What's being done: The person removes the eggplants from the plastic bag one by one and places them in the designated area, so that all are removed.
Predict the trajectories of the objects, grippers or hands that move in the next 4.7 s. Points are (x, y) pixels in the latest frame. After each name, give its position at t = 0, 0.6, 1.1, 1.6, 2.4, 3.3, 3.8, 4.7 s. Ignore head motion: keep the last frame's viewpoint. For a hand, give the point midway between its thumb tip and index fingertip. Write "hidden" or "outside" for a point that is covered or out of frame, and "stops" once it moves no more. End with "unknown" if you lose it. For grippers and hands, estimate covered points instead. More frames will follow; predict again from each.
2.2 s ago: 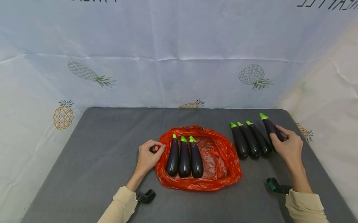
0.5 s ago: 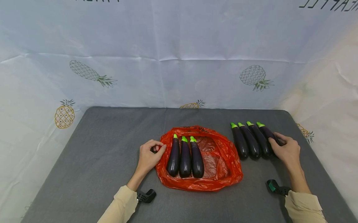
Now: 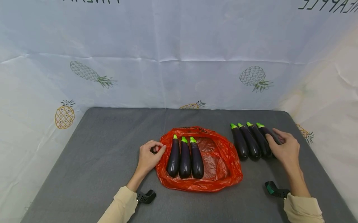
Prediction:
dark purple eggplant: (197, 159) (197, 159) (197, 159) (197, 159) (197, 159) (196, 158) (197, 157) (206, 149)
right hand: (274, 133) (263, 130) (253, 130) (239, 134) (212, 144) (194, 156) (195, 156) (207, 147)

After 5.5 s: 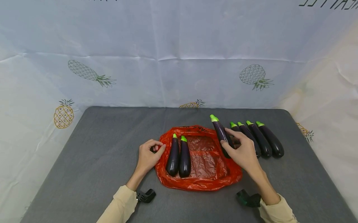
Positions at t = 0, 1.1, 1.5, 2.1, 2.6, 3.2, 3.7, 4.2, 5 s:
dark purple eggplant: (223, 136) (252, 128) (265, 125) (281, 127) (282, 131) (278, 135) (278, 135) (278, 135) (280, 138)
right hand: (225, 137) (256, 129) (271, 126) (288, 127) (289, 132) (284, 136) (284, 136) (285, 136) (287, 130)

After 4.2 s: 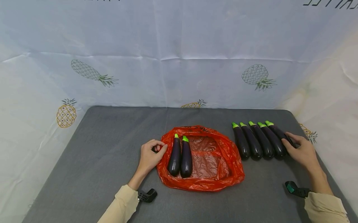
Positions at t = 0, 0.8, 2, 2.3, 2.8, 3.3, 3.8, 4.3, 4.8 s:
right hand: (287, 137) (290, 131) (253, 130) (244, 132) (227, 136) (207, 142) (191, 149) (184, 154) (184, 154)

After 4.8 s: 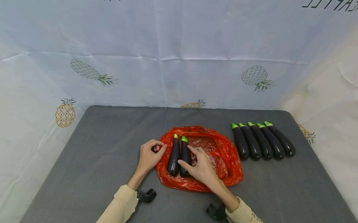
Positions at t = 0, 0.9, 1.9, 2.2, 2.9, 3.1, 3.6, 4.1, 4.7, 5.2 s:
dark purple eggplant: (186, 157) (190, 156) (208, 151) (213, 151) (229, 154) (235, 157) (246, 167) (254, 177) (257, 183) (256, 183)
right hand: (183, 155) (189, 153) (207, 149) (213, 149) (230, 152) (236, 156) (247, 166) (257, 176) (260, 182) (260, 181)

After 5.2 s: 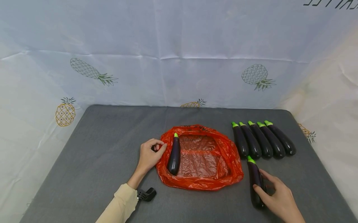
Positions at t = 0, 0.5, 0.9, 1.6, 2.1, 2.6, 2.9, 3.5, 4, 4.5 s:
right hand: (260, 180) (258, 178) (258, 172) (241, 161) (229, 157) (216, 153) (206, 152) (189, 152) (177, 154) (173, 153)

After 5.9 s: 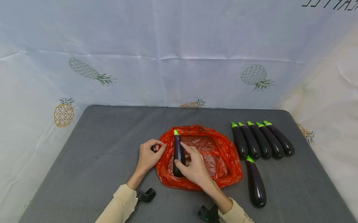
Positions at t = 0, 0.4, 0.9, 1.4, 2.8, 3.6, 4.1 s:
dark purple eggplant: (179, 154) (184, 152) (189, 151) (199, 152) (243, 163) (274, 182) (273, 187)
right hand: (177, 153) (182, 151) (187, 151) (197, 151) (245, 167) (276, 180) (274, 186)

